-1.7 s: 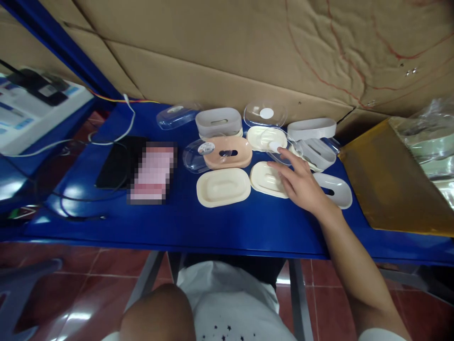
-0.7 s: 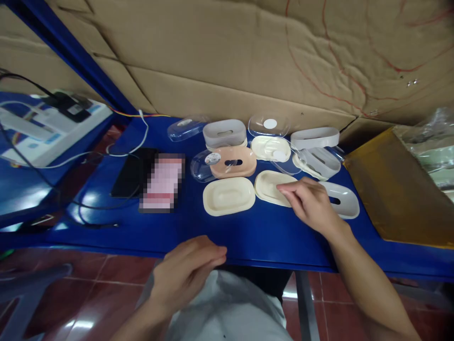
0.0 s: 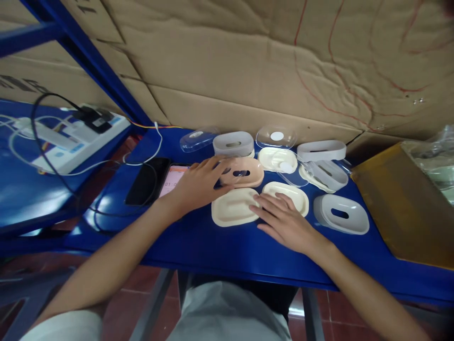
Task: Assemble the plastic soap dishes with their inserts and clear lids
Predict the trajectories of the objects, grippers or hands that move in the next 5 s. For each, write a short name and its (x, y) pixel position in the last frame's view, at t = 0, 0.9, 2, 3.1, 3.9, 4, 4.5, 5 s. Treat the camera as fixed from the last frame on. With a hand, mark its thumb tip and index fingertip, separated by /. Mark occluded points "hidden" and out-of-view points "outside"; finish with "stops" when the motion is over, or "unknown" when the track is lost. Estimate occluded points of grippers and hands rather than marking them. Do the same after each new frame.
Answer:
peach slotted soap dish: (241, 172) (243, 176) (239, 220) (244, 208) (247, 207) (246, 205) (239, 188) (228, 173)
cream oval tray: (236, 207) (242, 218) hidden hidden hidden hidden hidden hidden
clear lid with sticker: (222, 173) (230, 167) (229, 177) (233, 175) (246, 203) (246, 200) (240, 184) (230, 170)
cream oval tray: (286, 197) (286, 197) (286, 197) (286, 197) (286, 197) (286, 197) (289, 195) (276, 205)
left hand: (230, 184)/(233, 160) (227, 175)/(231, 160) (231, 184)/(239, 174) (229, 189)/(229, 173) (242, 231)/(253, 197) (241, 226)/(253, 195) (231, 202)/(247, 178) (258, 225)/(265, 216)
right hand: (258, 223)/(249, 209) (265, 194)/(252, 181) (257, 240)/(246, 236) (270, 221)/(262, 209) (264, 225)/(254, 208) (265, 223)/(254, 206) (280, 209)/(276, 194) (286, 196)/(279, 183)

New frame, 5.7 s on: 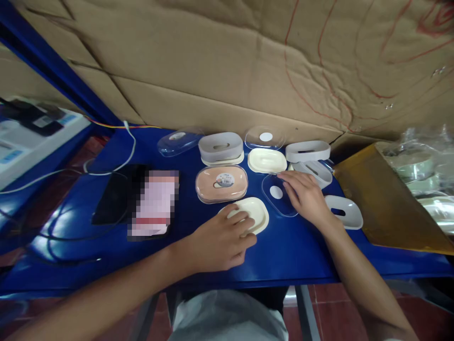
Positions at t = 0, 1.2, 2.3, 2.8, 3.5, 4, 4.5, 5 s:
cream oval tray: (248, 215) (250, 211) (245, 201) stops
cream oval tray: (267, 161) (271, 235) (275, 233) (263, 235) (280, 229) (275, 234) (316, 224) hidden
clear lid with sticker: (279, 194) (281, 195) (289, 190) (302, 178) (264, 166) stops
grey slotted soap dish: (343, 212) (343, 212) (343, 212) (343, 212) (321, 234) (275, 262) (273, 234) (281, 235)
left hand: (248, 245)/(246, 243) (251, 228)/(252, 212) (259, 261)/(266, 243) (254, 261)/(251, 248) (261, 249)/(262, 245) (262, 255)/(260, 255) (261, 257)/(263, 251) (267, 258)/(268, 253)
right hand: (286, 184)/(276, 176) (275, 261)/(263, 255) (300, 204)/(296, 190) (334, 178)/(328, 176) (319, 258)/(313, 240) (292, 266)/(294, 246) (326, 251)/(324, 239) (299, 266)/(313, 246)

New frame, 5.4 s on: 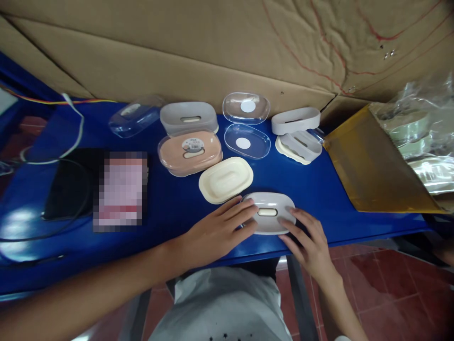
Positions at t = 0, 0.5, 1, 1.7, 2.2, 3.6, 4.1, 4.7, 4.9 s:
cream oval tray: (226, 180) (228, 182) (213, 180) (213, 180) (213, 180) (215, 181) (204, 186) (205, 187) (217, 195)
clear lid with sticker: (247, 141) (247, 141) (258, 143) (270, 178) (267, 170) (269, 168) (260, 163) (264, 162) (263, 150)
grey slotted soap dish: (268, 212) (264, 213) (264, 213) (264, 219) (261, 208) (270, 174) (261, 167) (265, 167) (263, 156)
left hand: (245, 229)/(253, 227) (221, 201)/(224, 193) (236, 218)/(243, 207) (240, 232)/(244, 229) (237, 226)/(241, 220) (239, 215)/(254, 196) (239, 215)/(248, 191) (237, 213)/(244, 194) (237, 222)/(249, 216)
right hand: (283, 235)/(281, 220) (274, 176)/(260, 169) (267, 174)/(265, 165) (291, 160)/(280, 155) (278, 186)/(274, 159) (278, 192)/(277, 162) (273, 186)/(269, 157) (276, 182)/(274, 155) (268, 173)/(272, 143)

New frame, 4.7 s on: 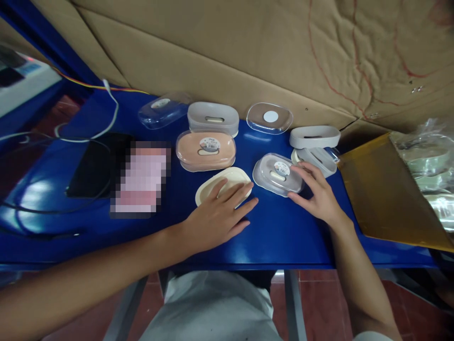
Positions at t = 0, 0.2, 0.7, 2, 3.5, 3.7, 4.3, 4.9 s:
cream oval tray: (223, 188) (234, 198) (242, 205) hidden hidden hidden hidden hidden
clear lid with sticker: (279, 171) (279, 160) (270, 149) stops
grey slotted soap dish: (278, 176) (278, 166) (269, 154) stops
grey slotted soap dish: (317, 160) (317, 160) (320, 163) (252, 202) (250, 197) (250, 197) (252, 194) (252, 192)
clear lid with sticker: (270, 118) (270, 118) (270, 118) (270, 118) (268, 117) (270, 122) (270, 182) (255, 187)
left hand: (248, 218)/(257, 201) (246, 227)/(259, 223) (241, 225)/(256, 205) (234, 227)/(260, 188) (235, 213)/(244, 195) (236, 214)/(243, 195) (240, 213)/(247, 172) (239, 214)/(251, 177)
right hand: (290, 194)/(292, 167) (283, 184)/(291, 155) (320, 174)/(319, 168) (263, 227)/(247, 221) (282, 131)/(289, 104) (280, 126)/(283, 117) (291, 194)/(284, 199) (268, 212)/(261, 196)

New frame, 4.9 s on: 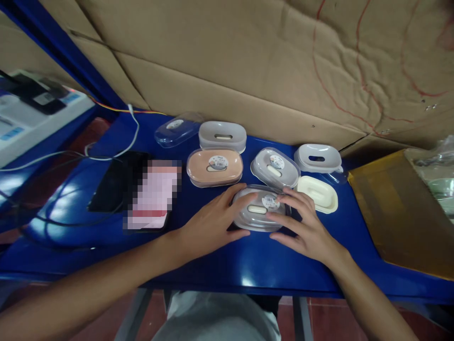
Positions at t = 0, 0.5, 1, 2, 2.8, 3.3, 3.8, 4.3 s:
grey slotted soap dish: (258, 210) (255, 212) (252, 213) (259, 203) (268, 175) stops
clear lid with sticker: (261, 206) (256, 208) (254, 210) (261, 201) (271, 170) stops
grey slotted soap dish: (223, 136) (223, 136) (223, 136) (223, 136) (223, 136) (239, 133) (260, 209) (261, 211)
cream oval tray: hidden hidden hidden hidden hidden (241, 147) (263, 229) (259, 229)
left hand: (245, 232)/(257, 195) (240, 224)/(249, 208) (238, 231)/(246, 221) (246, 220)/(255, 208) (200, 143)/(202, 117) (223, 147)/(230, 132) (238, 238)/(253, 212) (240, 233)/(244, 220)
right hand: (275, 231)/(267, 216) (273, 233)/(264, 211) (275, 235)/(260, 223) (272, 227)/(269, 210) (286, 202)/(280, 190) (288, 206)/(282, 195) (287, 226)/(291, 221) (291, 223)/(290, 224)

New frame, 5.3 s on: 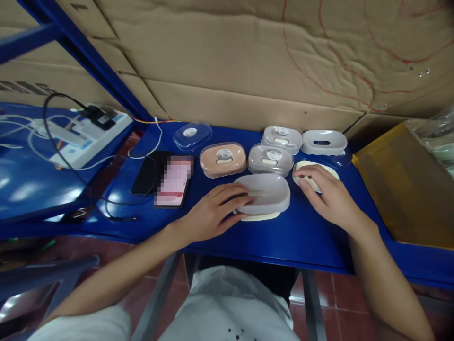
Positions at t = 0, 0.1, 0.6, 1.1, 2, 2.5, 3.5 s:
clear lid with sticker: (192, 135) (192, 135) (192, 135) (211, 151) (259, 188) (259, 188) (255, 187)
right hand: (298, 186)/(289, 176) (282, 209)/(274, 189) (271, 214)/(260, 207) (270, 210)/(260, 201) (274, 208)/(264, 188) (273, 209)/(266, 182) (267, 207)/(262, 180)

